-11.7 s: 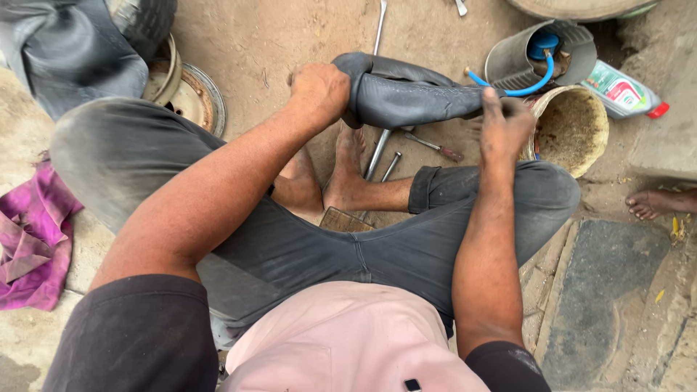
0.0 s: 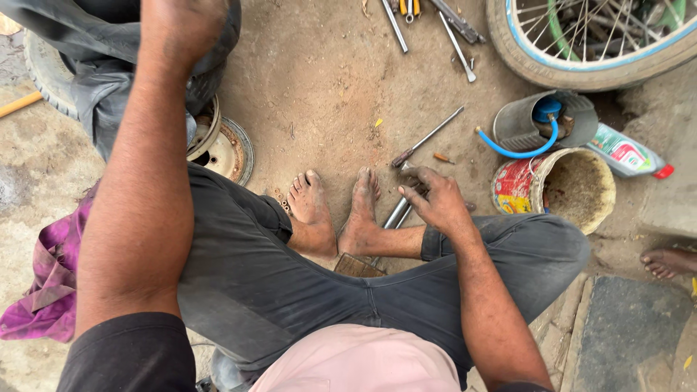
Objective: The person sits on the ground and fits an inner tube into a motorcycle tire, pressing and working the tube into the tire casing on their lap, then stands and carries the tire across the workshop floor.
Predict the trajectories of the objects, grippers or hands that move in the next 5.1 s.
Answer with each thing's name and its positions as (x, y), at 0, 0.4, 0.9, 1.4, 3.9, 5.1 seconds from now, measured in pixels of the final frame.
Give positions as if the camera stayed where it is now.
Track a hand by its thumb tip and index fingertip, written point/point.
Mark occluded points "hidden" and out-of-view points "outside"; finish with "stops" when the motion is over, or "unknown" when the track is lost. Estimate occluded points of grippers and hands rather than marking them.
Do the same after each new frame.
black rubber inner tube: (114, 33) (105, 12) (144, 51) stops
small orange-handled tool: (442, 158) (442, 158) (442, 158) (442, 158) (436, 164) (382, 134)
left hand: outside/(217, 3) outside outside unknown
right hand: (401, 192)/(407, 174) (402, 189)/(408, 172) (405, 186)/(411, 170) (408, 185)/(412, 170) (433, 166)/(435, 155) (379, 129)/(378, 127)

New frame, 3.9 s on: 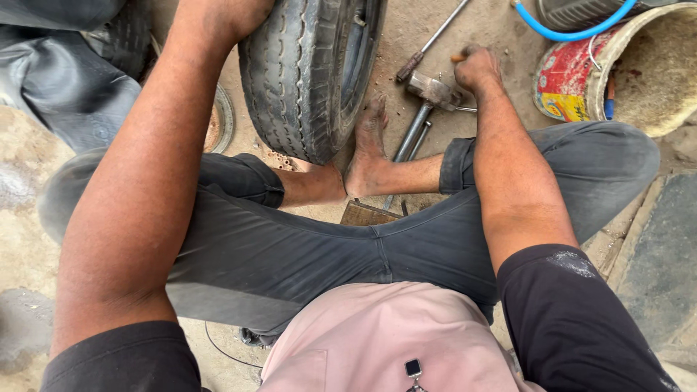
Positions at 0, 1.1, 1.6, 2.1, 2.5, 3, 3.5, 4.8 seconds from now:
small worn treaded tire: hidden hidden hidden hidden (344, 41) (346, 31) (342, 24) (341, 21)
small orange-handled tool: (460, 57) (378, 32) (378, 34) hidden hidden hidden hidden hidden
right hand: (454, 62)/(457, 43) (371, 27)/(371, 22) (377, 20)/(371, 30) (374, 27)/(377, 33) (384, 21)/(378, 30) (380, 33)/(388, 32) (382, 21)/(384, 21) (398, 16)/(393, 17)

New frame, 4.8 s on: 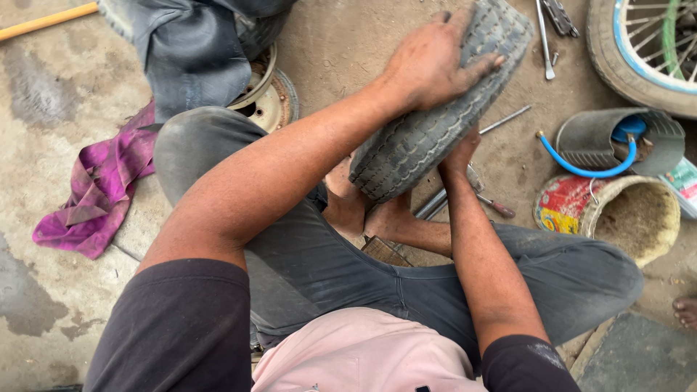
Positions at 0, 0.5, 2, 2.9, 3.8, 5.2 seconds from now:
small worn treaded tire: (438, 103) (437, 116) (434, 104) (433, 105) (433, 104) (419, 97)
left hand: (496, 62)/(468, 0) (489, 42)/(471, 31) (477, 48)/(461, 4) (476, 49)/(459, 4) (475, 46)/(459, 3) (456, 30)/outside
right hand: (459, 116)/(454, 115) (445, 119)/(459, 105) (433, 122)/(446, 112) (430, 121)/(442, 108) (440, 119)/(448, 111) (463, 101)/(416, 92)

